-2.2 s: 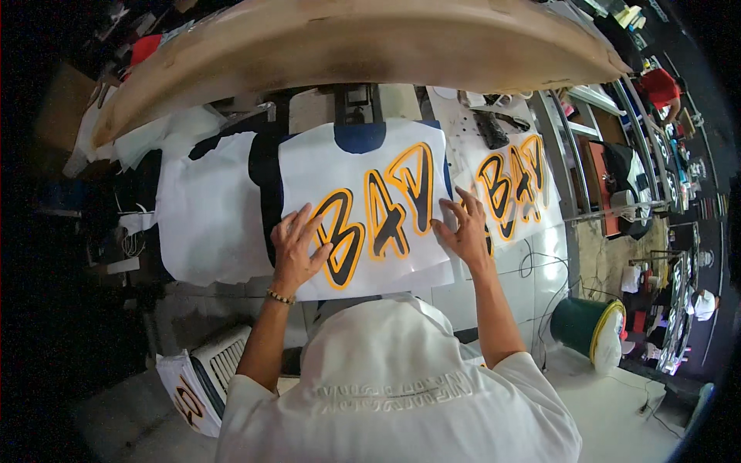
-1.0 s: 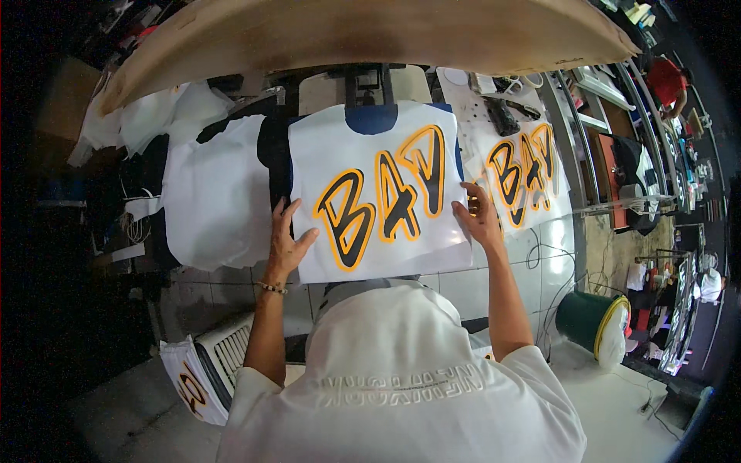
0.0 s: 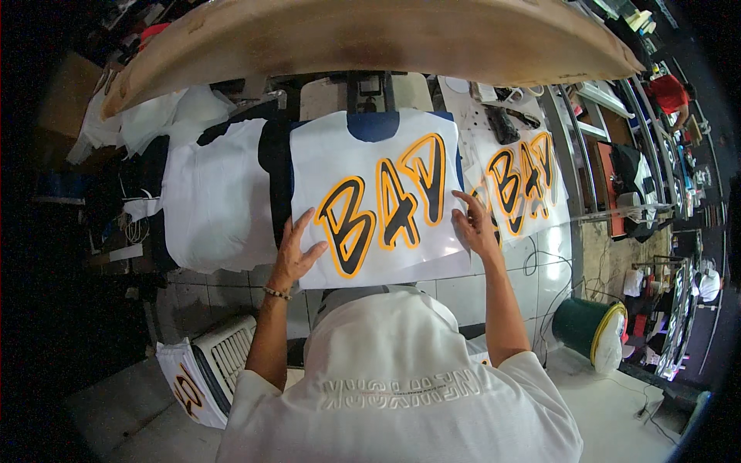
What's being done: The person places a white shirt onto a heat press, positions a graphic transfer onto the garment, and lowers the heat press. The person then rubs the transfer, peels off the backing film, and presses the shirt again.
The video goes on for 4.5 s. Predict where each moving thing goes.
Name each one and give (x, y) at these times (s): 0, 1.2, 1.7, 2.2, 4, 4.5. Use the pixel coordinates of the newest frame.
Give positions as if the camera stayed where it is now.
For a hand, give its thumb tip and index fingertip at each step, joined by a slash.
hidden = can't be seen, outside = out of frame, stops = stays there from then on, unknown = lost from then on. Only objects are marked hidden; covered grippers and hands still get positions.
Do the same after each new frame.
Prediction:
left hand: (325, 244)/(311, 207) (330, 242)/(315, 205) (331, 242)/(316, 207) (338, 233)/(321, 208) (331, 219)/(321, 195) (333, 220)/(321, 194)

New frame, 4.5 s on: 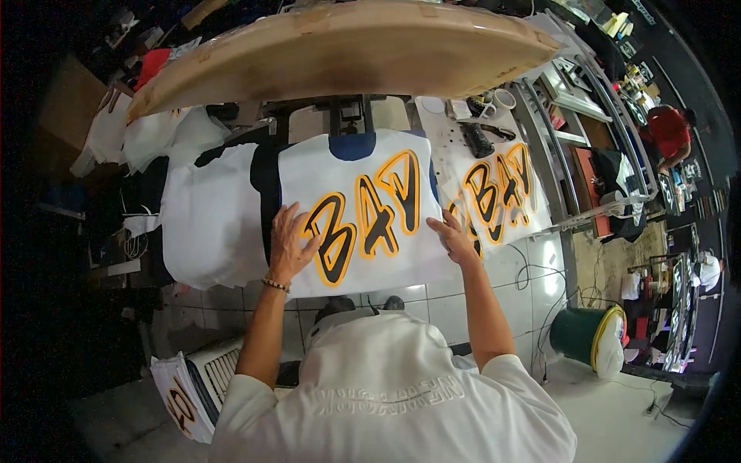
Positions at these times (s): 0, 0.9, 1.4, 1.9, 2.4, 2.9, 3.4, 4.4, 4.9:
left hand: (318, 234)/(307, 209) (318, 235)/(307, 212) (317, 234)/(308, 211) (340, 155)/(363, 167) (354, 156)/(369, 165) (373, 196)/(370, 172) (293, 225)/(283, 201) (281, 250)/(288, 251) (291, 295)/(288, 293)
right hand: (429, 217)/(433, 207) (430, 219)/(431, 211) (418, 224)/(413, 206) (395, 233)/(402, 200) (392, 237)/(401, 201) (390, 236)/(404, 199) (395, 235)/(409, 203) (460, 237)/(444, 242) (451, 276)/(455, 274)

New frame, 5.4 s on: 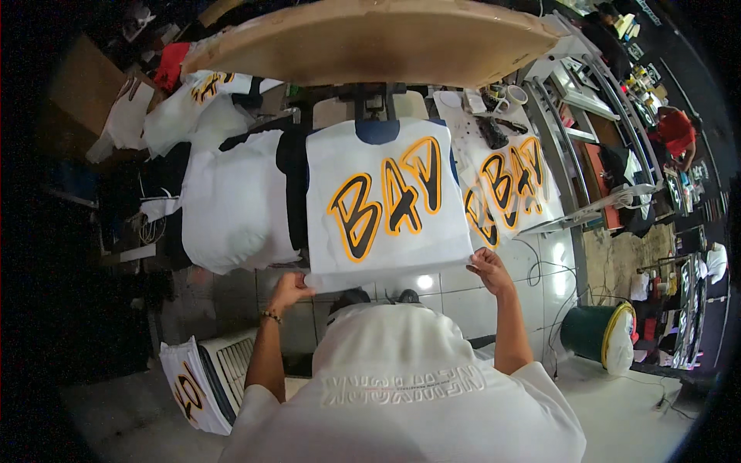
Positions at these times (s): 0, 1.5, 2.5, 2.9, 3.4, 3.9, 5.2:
left hand: (314, 287)/(310, 277) (356, 214)/(345, 190) (336, 208)/(325, 189) (337, 209)/(326, 189) stops
right hand: (473, 254)/(476, 254) (429, 194)/(437, 170) (465, 193)/(464, 189) (455, 193)/(456, 188) (453, 189)/(454, 184) (450, 192)/(454, 183) (452, 192)/(446, 180)

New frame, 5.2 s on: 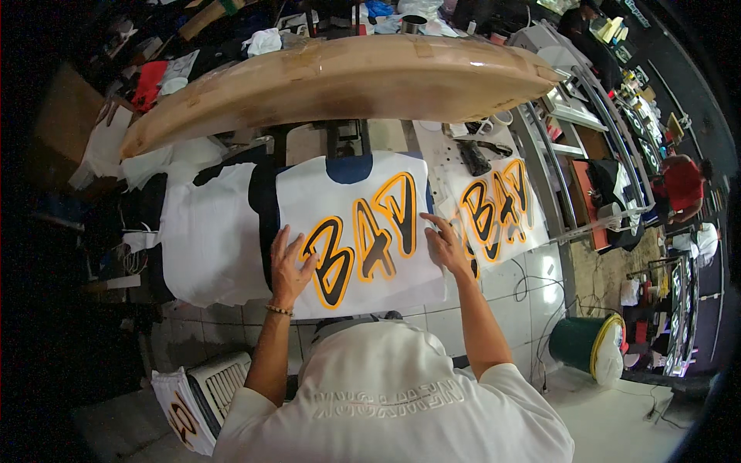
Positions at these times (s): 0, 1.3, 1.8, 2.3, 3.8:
heat press upper platen with handle: (338, 83) (338, 83) hidden hidden (362, 232)
left hand: (314, 253)/(301, 233) (340, 250)/(343, 247) unknown
right hand: (429, 230)/(423, 216) (428, 230)/(424, 214) (442, 233)/(447, 215) (456, 429)/(441, 418) (336, 351)/(358, 332)

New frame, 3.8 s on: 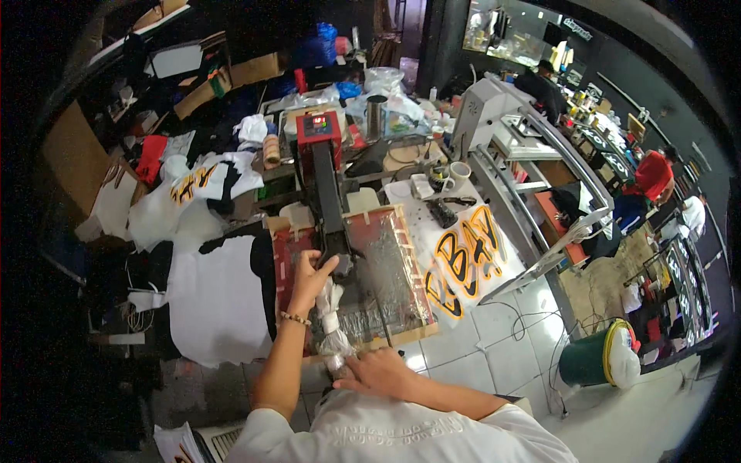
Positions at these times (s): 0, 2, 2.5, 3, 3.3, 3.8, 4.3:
heat press upper platen with handle: (350, 280) hidden hidden (329, 161) stops
black rubbing block: (441, 213) (441, 213) (441, 213) (441, 213) (441, 211) (451, 197) (322, 288)
left hand: (337, 257)/(322, 251) (361, 316)/(348, 292) (371, 298)/(351, 268) (360, 288)/(349, 266) (324, 327)/(315, 314) (348, 335)/(339, 325) (343, 296)/(306, 268)

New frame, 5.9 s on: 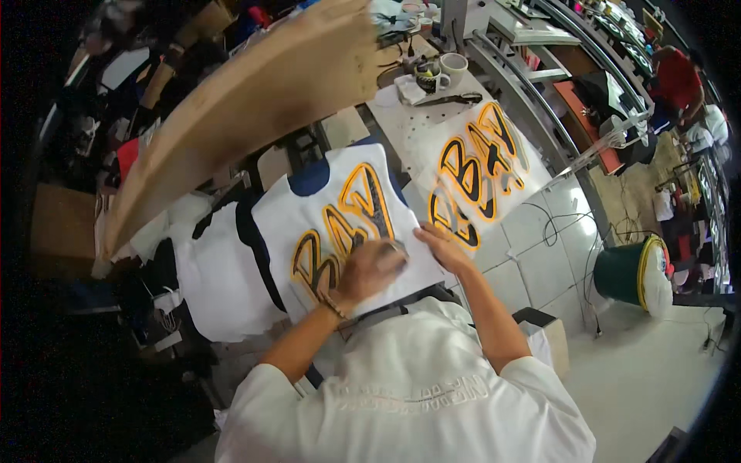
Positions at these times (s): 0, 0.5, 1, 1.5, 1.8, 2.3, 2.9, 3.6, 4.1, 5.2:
black rubbing block: (390, 255) (371, 202) (331, 192) (356, 161) (350, 197) (345, 177) (384, 236) (365, 171) (388, 250) (344, 307)
left hand: (373, 238)/(370, 220) (380, 208)/(365, 187) (355, 197)/(326, 181) (369, 182)/(345, 149) (362, 201)/(341, 168) (360, 188)/(337, 155) (382, 227)/(369, 198) (383, 184)/(374, 161) (385, 240)/(378, 227) (344, 302)/(324, 297)
right hand: (418, 228)/(413, 225) (414, 231)/(408, 225) (399, 237)/(401, 223) (392, 240)/(393, 222) (394, 236)/(399, 218) (400, 235)/(405, 217) (409, 242)/(412, 222) (410, 253)/(419, 226) (411, 239)/(416, 220) (408, 244)/(403, 217)

